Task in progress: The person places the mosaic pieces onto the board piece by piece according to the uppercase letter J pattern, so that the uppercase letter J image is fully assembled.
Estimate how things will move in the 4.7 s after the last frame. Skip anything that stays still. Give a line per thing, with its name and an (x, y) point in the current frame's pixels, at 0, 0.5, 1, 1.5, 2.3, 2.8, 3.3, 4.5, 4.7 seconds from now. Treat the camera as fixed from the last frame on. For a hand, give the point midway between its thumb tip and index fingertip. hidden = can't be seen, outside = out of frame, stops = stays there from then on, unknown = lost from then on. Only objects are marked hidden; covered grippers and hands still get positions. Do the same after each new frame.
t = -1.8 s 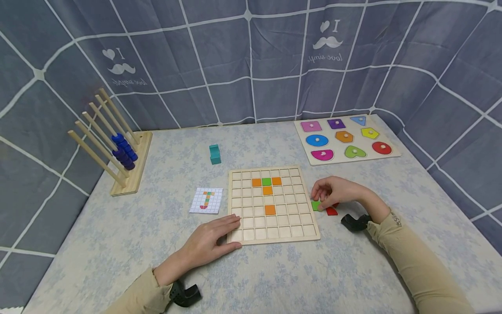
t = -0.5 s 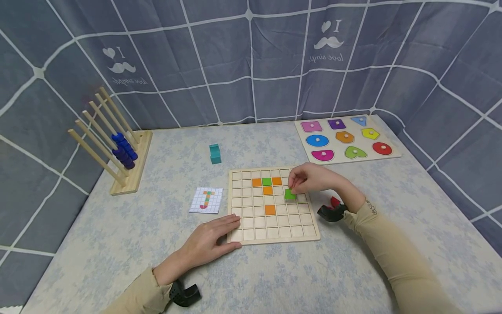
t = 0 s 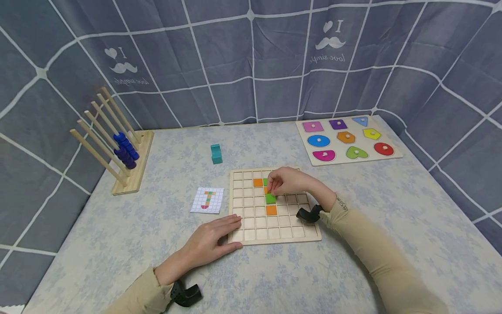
red quarter-circle tile: (337, 203) (337, 203) (337, 203) (337, 203) (337, 204) (335, 201) (335, 201) (309, 198) (295, 201)
right hand: (268, 194) (270, 195) (300, 187) (324, 188) (331, 197) (331, 200) (331, 202) (305, 201) (291, 206)

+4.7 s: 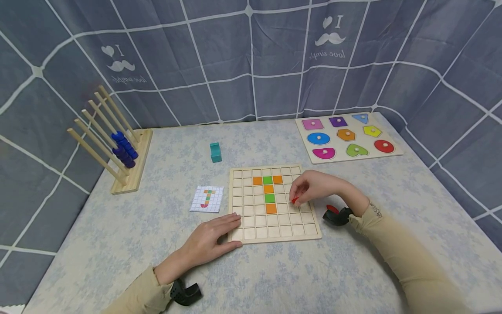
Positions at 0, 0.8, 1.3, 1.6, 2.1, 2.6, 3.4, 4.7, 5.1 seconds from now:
red quarter-circle tile: (295, 200) (272, 219) stops
right hand: (291, 204) (267, 218) (269, 222) (269, 221) (266, 217) (269, 219) (268, 222) (325, 204) (325, 206)

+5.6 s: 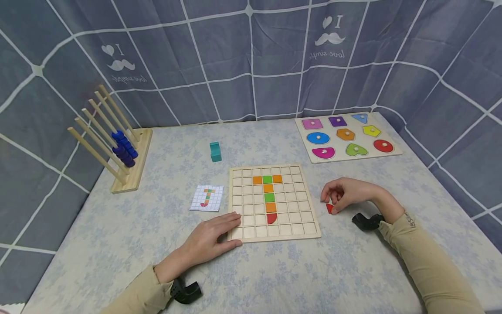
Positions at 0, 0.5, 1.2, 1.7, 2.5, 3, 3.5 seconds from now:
red quarter-circle tile: (330, 208) (330, 208) (326, 202) (300, 207) (261, 216) stops
right hand: (326, 208) (326, 209) (327, 206) (301, 210) (259, 215) stops

